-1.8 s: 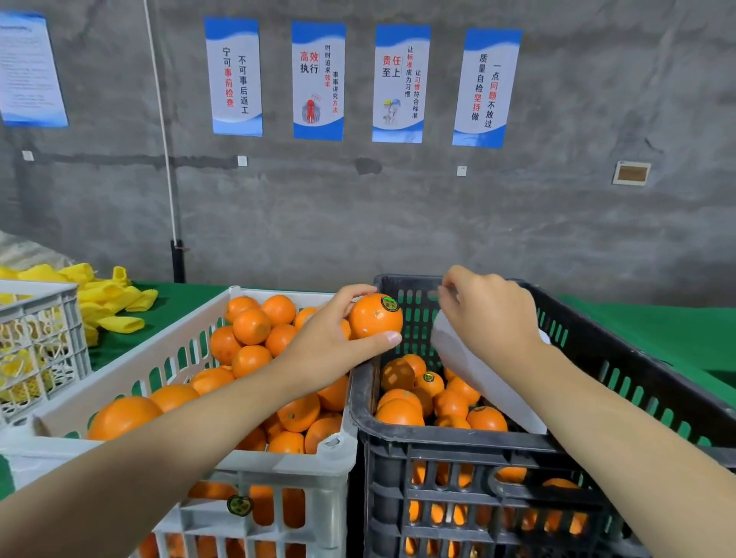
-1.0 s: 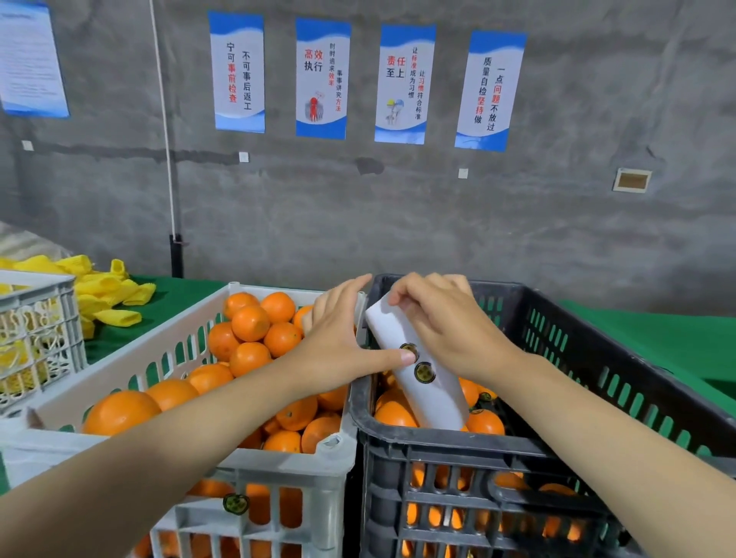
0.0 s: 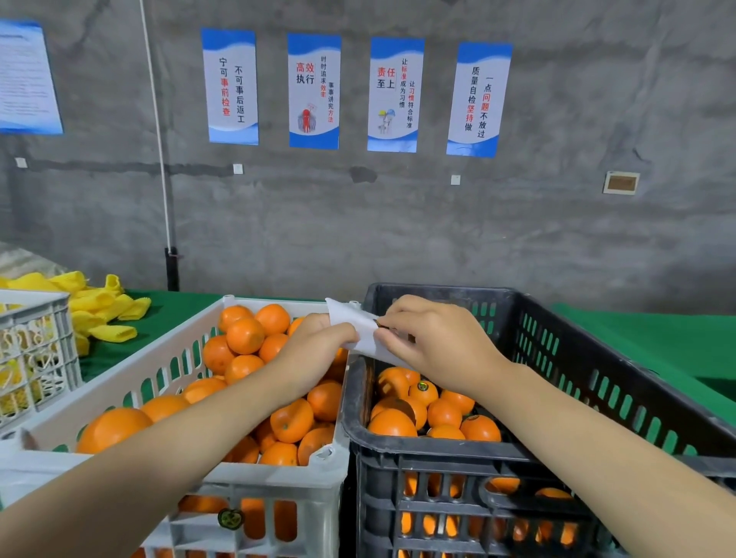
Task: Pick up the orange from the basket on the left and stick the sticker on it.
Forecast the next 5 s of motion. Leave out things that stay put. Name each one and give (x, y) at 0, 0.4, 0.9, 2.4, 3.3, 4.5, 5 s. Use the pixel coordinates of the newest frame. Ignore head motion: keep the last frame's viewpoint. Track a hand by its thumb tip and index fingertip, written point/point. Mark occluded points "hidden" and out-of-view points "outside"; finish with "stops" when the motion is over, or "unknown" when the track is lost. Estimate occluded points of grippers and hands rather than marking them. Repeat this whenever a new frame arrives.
white sticker backing sheet: (366, 334) (367, 338) (393, 340) (389, 364) (434, 348) (434, 387) (537, 341)
orange: (164, 408) (164, 408) (164, 408) (175, 427) (362, 320) (371, 324) (396, 359)
round sticker: (381, 323) (387, 307) (395, 285) (367, 324) (405, 299) (379, 308) hidden
left hand: (357, 332)/(364, 347) (353, 329)/(382, 332) (385, 349)/(391, 361) (184, 429)/(167, 408) (378, 341)/(357, 297) (387, 326)/(372, 306) (405, 345)/(392, 333)
right hand: (380, 328)/(378, 333) (387, 322)/(380, 334) (410, 280)/(406, 300) (385, 342)/(386, 327) (417, 302)/(430, 314) (387, 329)/(385, 308) (457, 294)/(476, 325)

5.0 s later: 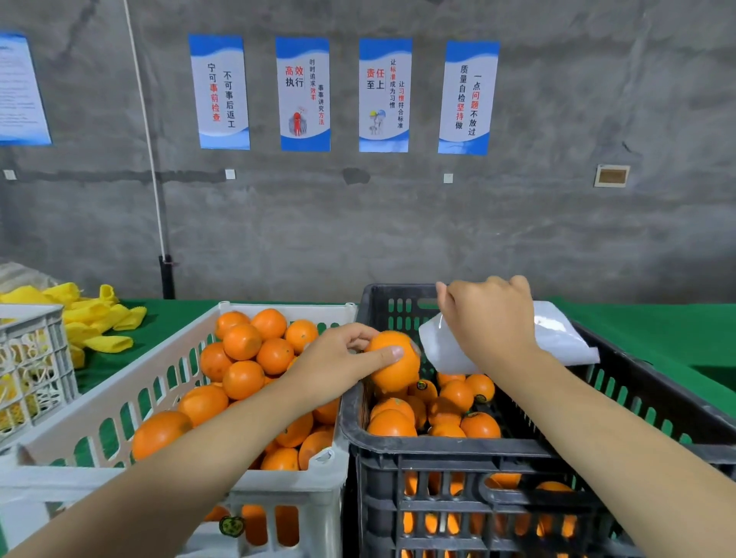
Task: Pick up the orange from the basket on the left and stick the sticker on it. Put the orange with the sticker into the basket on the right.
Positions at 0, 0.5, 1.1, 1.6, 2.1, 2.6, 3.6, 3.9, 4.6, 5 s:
white sticker backing sheet: (531, 336) (442, 366) (405, 342) (385, 315) (375, 310) (368, 319) (404, 349) (398, 359) (404, 351) (421, 364)
orange: (161, 436) (161, 436) (161, 436) (161, 436) (161, 436) (161, 436) hidden hidden (322, 279) (358, 311)
round sticker: hidden hidden (399, 303) (399, 303) hidden hidden (391, 294) (386, 299) (382, 301) (392, 288)
left hand: (401, 346)/(389, 334) (416, 360)/(406, 322) (368, 327)/(388, 315) (361, 297)/(371, 317) (368, 313)/(390, 317) (368, 308)/(375, 319) (296, 312)/(305, 331) (211, 415)/(211, 411) (336, 279)/(317, 264) (380, 326)/(347, 280)
right hand: (452, 292)/(471, 323) (389, 298)/(420, 327) (438, 275)/(429, 287) (404, 298)/(405, 278) (385, 314)/(388, 308) (385, 319)/(373, 318) (401, 296)/(400, 301) (395, 299)/(393, 301) (390, 295)/(384, 297) (400, 287)/(409, 295)

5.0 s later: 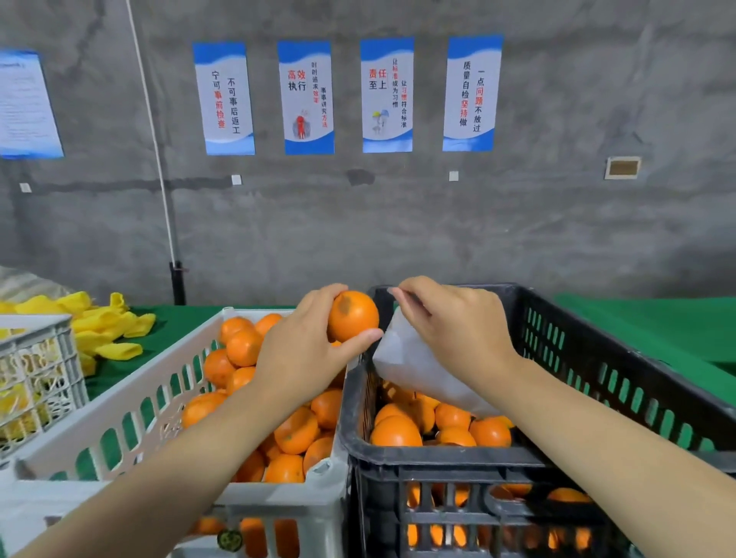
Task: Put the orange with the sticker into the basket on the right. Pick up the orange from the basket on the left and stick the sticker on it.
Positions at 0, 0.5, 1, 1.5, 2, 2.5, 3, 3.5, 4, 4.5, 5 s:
white sticker backing sheet: (423, 368) (427, 390) (425, 390) (427, 393) outside hidden hidden hidden hidden outside hidden
orange: (352, 316) (361, 318) (346, 309) (356, 306) hidden hidden outside (604, 527) hidden hidden hidden
round sticker: (392, 290) (383, 302) (369, 294) (378, 292) (414, 288) hidden hidden hidden hidden hidden hidden
left hand: (379, 330)/(346, 283) (392, 336)/(364, 287) (375, 321)/(346, 279) (384, 319)/(353, 268) (432, 342)/(380, 271) outside outside (543, 346)/(478, 297) (481, 429)/(451, 436) (480, 412)/(443, 428) outside
right hand: (399, 289)/(409, 297) (394, 300)/(402, 314) (389, 327)/(376, 306) (393, 320)/(372, 271) (444, 353)/(418, 255) outside outside outside outside outside outside

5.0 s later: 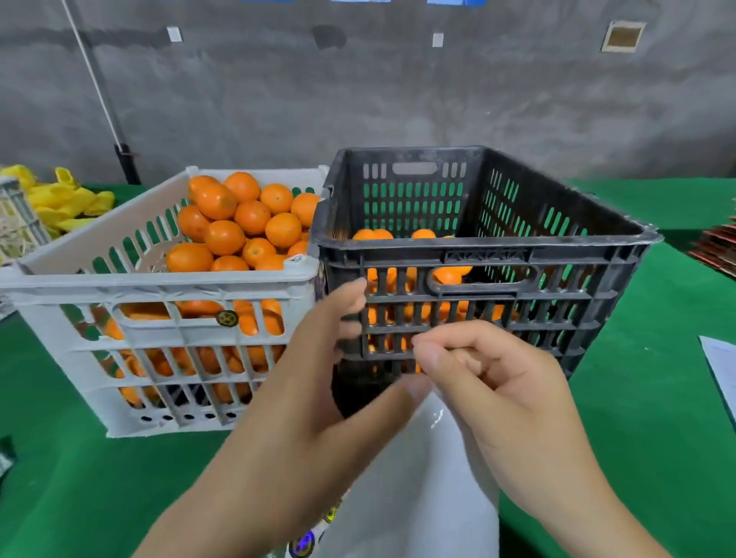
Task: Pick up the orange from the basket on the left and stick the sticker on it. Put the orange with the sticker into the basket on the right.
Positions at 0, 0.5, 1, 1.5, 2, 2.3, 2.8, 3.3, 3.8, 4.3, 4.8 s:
white sticker backing sheet: (428, 483) (354, 509) (425, 514) (493, 507) (521, 504) (535, 525) (535, 525) (535, 525) (535, 525) hidden hidden
sheet of holographic stickers: (313, 535) (313, 535) (313, 535) (313, 535) (313, 535) (370, 490) (352, 475) (361, 516) hidden (397, 113) (342, 145)
left hand: (424, 389)/(388, 292) (362, 464)/(359, 467) (347, 486)/(344, 461) (401, 553)/(380, 438) outside/(378, 532) outside/(384, 520) (368, 503)/(354, 510) (322, 459)/(352, 461) (326, 220)/(316, 181) (347, 118)/(366, 128) (333, 155)/(341, 165)
right hand: (419, 349)/(416, 355) (379, 396)/(373, 361) (429, 440)/(440, 447) (489, 442)/(484, 418) (521, 457)/(498, 418) (404, 447)/(400, 407) (419, 406)/(425, 397) (435, 459)/(413, 440) (420, 274)/(388, 265) (400, 106)/(389, 109) (336, 138)/(336, 141)

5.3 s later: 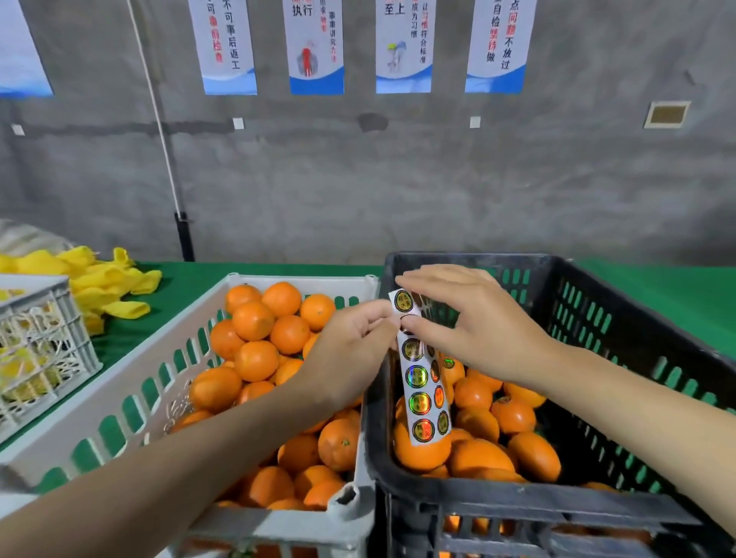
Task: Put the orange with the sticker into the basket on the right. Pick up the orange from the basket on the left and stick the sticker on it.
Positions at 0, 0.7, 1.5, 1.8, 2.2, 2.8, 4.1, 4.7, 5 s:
sheet of holographic stickers: (421, 374) (432, 384) (449, 390) (455, 394) (493, 367) (513, 389) (497, 394) (526, 353) (519, 347)
orange: (253, 320) (253, 320) (253, 320) (253, 320) (256, 322) (310, 278) (368, 320) (412, 333) (464, 404)
round sticker: (404, 301) (401, 314) (416, 283) (394, 311) (395, 312) (396, 314) (370, 314) (416, 338) hidden
left hand: (391, 314)/(413, 328) (400, 313)/(420, 322) (426, 337)/(426, 346) (385, 276)/(405, 318) (277, 345)/(253, 301) (324, 292)/(305, 254) (378, 331)/(374, 286) (412, 355)/(415, 294) (414, 363)/(429, 336)
right hand: (403, 318)/(394, 274) (407, 316)/(397, 300) (428, 276)/(415, 289) (404, 299)/(401, 310) (378, 298)/(369, 295) (400, 300)/(403, 305) (391, 313)/(358, 288) (442, 240)/(467, 269) (447, 222)/(480, 262)

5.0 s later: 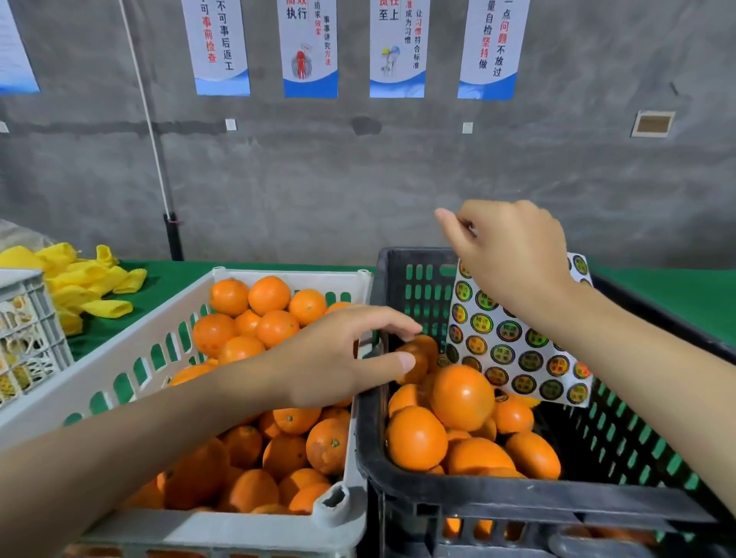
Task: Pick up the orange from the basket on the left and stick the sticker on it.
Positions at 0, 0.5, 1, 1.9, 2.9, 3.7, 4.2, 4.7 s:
sheet of holographic stickers: (520, 336) (454, 378) (388, 334) (399, 345) (368, 290) (422, 384) (463, 399) (470, 401)
orange: (297, 414) (297, 414) (297, 414) (297, 414) (297, 414) (297, 414) (297, 409) (298, 396)
round sticker: hidden (406, 325) (406, 325) (374, 314) hidden (378, 254) (369, 322) (374, 322)
left hand: (408, 354)/(424, 325) (412, 323)/(403, 332) (363, 298)/(362, 312) (360, 303)/(365, 301) (363, 295)/(356, 291) (385, 316)/(392, 316) (304, 409)/(310, 374) (308, 421)/(286, 398)
right hand: (443, 206)/(479, 247) (371, 238)/(365, 278) (367, 315)/(360, 295) (364, 317)/(364, 312) (383, 293)/(383, 309) (390, 246)/(390, 266) (371, 306)/(378, 324) (374, 303)/(377, 321)

